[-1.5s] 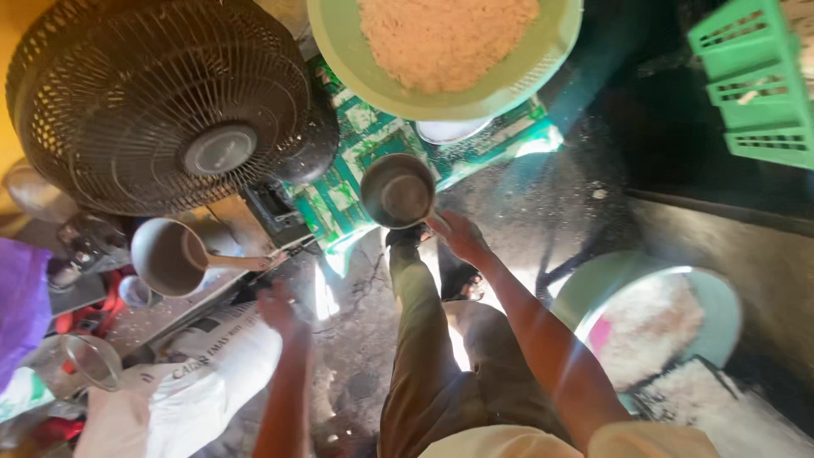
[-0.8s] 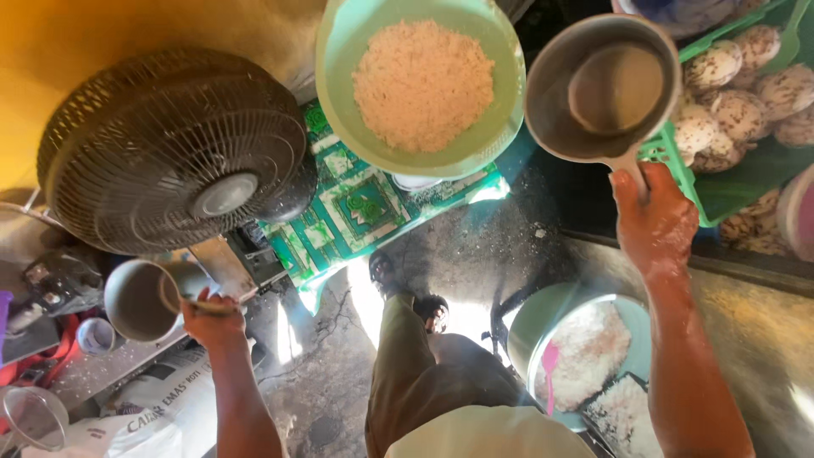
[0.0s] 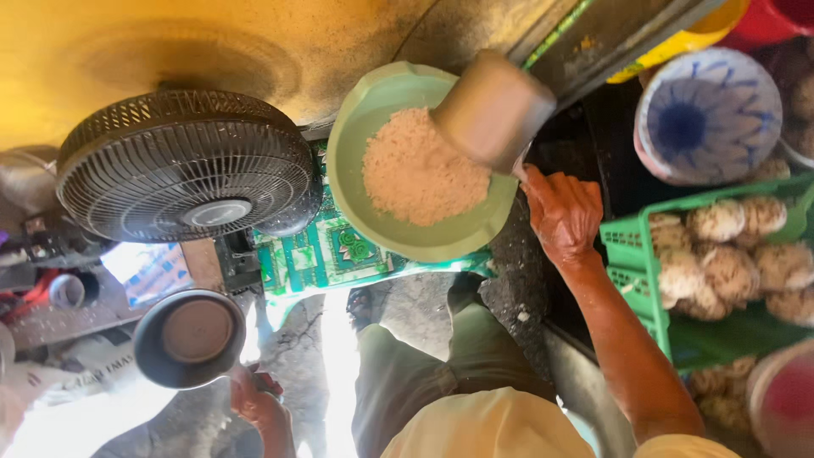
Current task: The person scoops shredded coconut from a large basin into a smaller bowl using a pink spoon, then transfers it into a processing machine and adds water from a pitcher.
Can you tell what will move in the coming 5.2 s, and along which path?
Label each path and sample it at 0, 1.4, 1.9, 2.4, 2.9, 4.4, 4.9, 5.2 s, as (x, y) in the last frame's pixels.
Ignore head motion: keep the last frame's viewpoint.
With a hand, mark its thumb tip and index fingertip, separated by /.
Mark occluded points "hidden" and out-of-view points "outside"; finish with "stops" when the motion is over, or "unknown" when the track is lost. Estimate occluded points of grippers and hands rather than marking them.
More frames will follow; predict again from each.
gray long-handled water dipper: (493, 111) outside outside (785, 29) (506, 269) outside outside outside
gray long-handled water dipper: (189, 338) hidden hidden (350, 346) (303, 393) hidden hidden hidden
right hand: (526, 187)/(529, 174) outside/(681, 1) outside (783, 115)/(785, 109) (556, 316)/(552, 297) (750, 32)/(753, 32) outside outside

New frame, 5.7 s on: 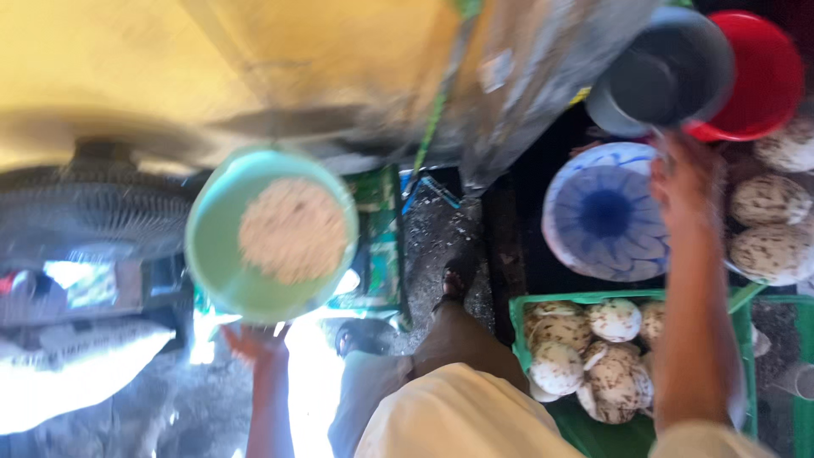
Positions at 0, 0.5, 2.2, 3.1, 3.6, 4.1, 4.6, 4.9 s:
gray long-handled water dipper: (664, 74) (495, 299) (62, 287) hidden hidden hidden hidden hidden
mint green plastic bowl: (271, 235) (271, 235) (271, 235) hidden hidden outside outside outside
left hand: (224, 335)/(249, 314) (228, 401)/(241, 403) (154, 333)/(163, 311) unknown
right hand: (658, 143)/(657, 152) (524, 374)/(522, 390) (132, 319)/(153, 301) outside outside outside outside outside

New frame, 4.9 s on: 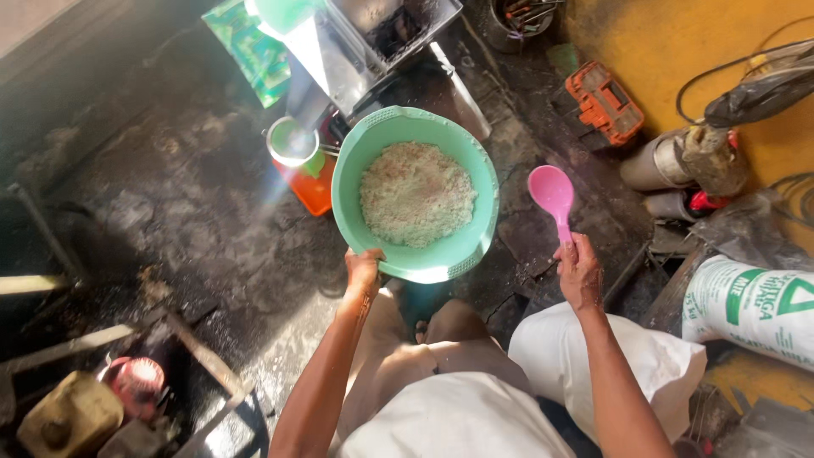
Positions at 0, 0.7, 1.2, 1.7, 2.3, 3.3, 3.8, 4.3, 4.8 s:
mint green plastic bowl: (415, 193) (450, 142) (454, 123) (457, 131) (464, 128) (453, 115) stops
pink plastic spoon: (552, 195) (456, 125) (459, 144) (476, 134) (415, 3) (466, 143) (472, 117) outside (445, 51)
left hand: (384, 264)/(370, 247) (426, 206)/(395, 195) (446, 200)/(404, 192) (446, 204)/(410, 195) (456, 200)/(421, 194) (446, 191)/(405, 183) (445, 200)/(410, 194) (449, 199)/(415, 194) (439, 196)/(410, 187)
right hand: (569, 253)/(561, 250) (481, 144)/(476, 142) (481, 145)/(473, 147) (506, 130)/(495, 132) (453, 18)/(434, 16) (479, 144)/(470, 146) (497, 117)/(487, 119) (452, 3)/(440, 3) (491, 43)/(483, 51)

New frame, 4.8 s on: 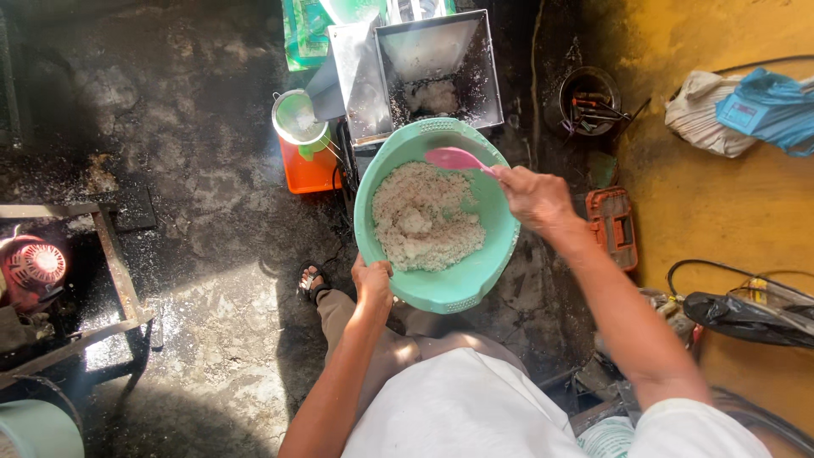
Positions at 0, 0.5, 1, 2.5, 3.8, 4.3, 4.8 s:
mint green plastic bowl: (438, 215) (433, 214) (442, 212) (424, 213) (427, 225) (425, 226) (424, 220)
pink plastic spoon: (455, 159) (473, 170) (441, 246) (442, 177) (478, 172) (459, 63) (404, 202)
left hand: (390, 275)/(370, 247) (389, 275)/(368, 245) (399, 274)/(375, 243) (384, 283)/(356, 258) (390, 292)/(359, 269) (391, 293)/(364, 271) (384, 282)/(356, 260)
right hand: (502, 180)/(492, 180) (502, 209)/(489, 198) (458, 260)/(453, 255) (495, 195)/(482, 190) (499, 197)/(491, 190) (506, 111)/(495, 97) (452, 225)/(438, 216)

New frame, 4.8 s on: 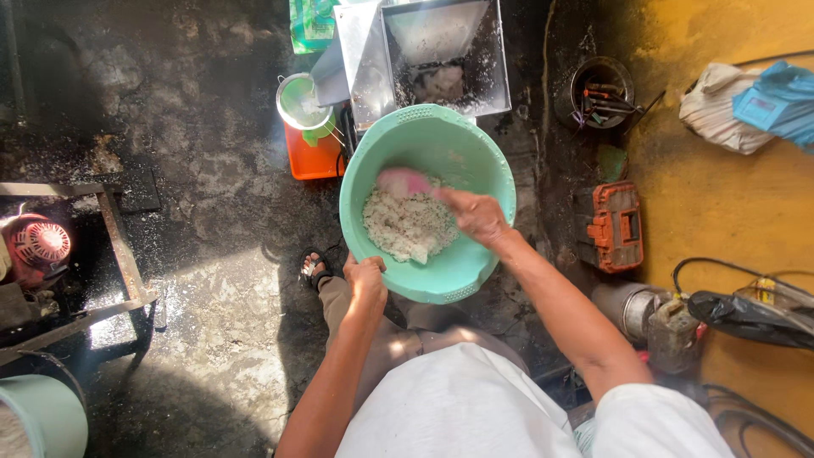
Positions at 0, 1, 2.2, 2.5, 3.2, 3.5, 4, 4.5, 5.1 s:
mint green plastic bowl: (427, 204) (434, 199) (426, 203) (424, 196) (409, 194) (406, 189) (414, 111) (431, 66) (456, 1)
pink plastic spoon: (407, 183) (431, 251) (449, 90) (439, 163) (420, 167) (437, 206) (466, 46) (384, 64) (439, 32)
left hand: (385, 264)/(358, 242) (383, 243)/(362, 242) (380, 246)/(368, 242) (373, 243)/(362, 238) (350, 218)/(347, 208) (341, 211)/(337, 201) (337, 160)/(330, 148) (340, 110)/(339, 104) (356, 39)/(340, 8)
right hand: (455, 209)/(441, 199) (470, 273)/(463, 269) (508, 123)/(498, 117) (489, 206)/(472, 193) (465, 192)/(445, 174) (489, 221)/(473, 198) (509, 125)/(497, 98) (467, 95)/(440, 72) (493, 38)/(488, 36)

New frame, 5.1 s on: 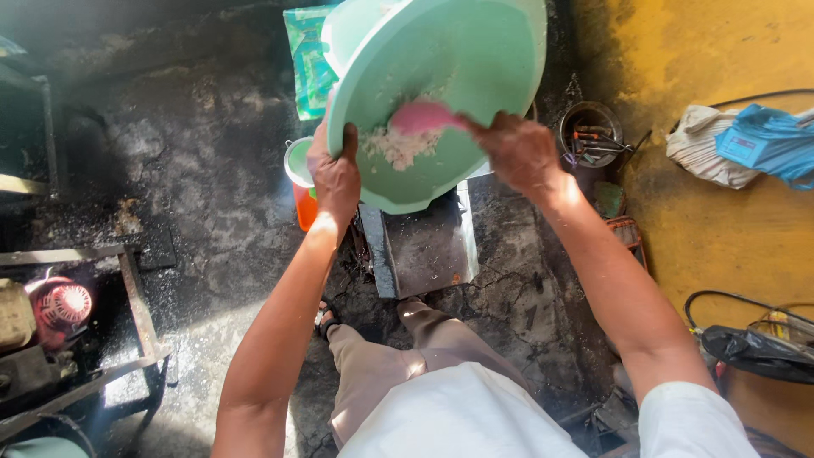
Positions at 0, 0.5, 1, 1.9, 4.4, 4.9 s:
mint green plastic bowl: (436, 95) (442, 70) (448, 47) (455, 53) (175, 258) (187, 253)
pink plastic spoon: (425, 118) (409, 102) (448, 85) (446, 134) (464, 84) (440, 154)
left hand: (352, 132)/(338, 106) (364, 102)/(346, 65) (375, 96)/(380, 52) (390, 92)/(387, 47) (152, 310)/(147, 324) (178, 307)/(178, 303)
right hand: (472, 120)/(468, 120) (465, 124)/(442, 105) (480, 100)/(463, 73) (484, 152)/(474, 129) (474, 127)/(479, 122) (428, 214)/(436, 202)

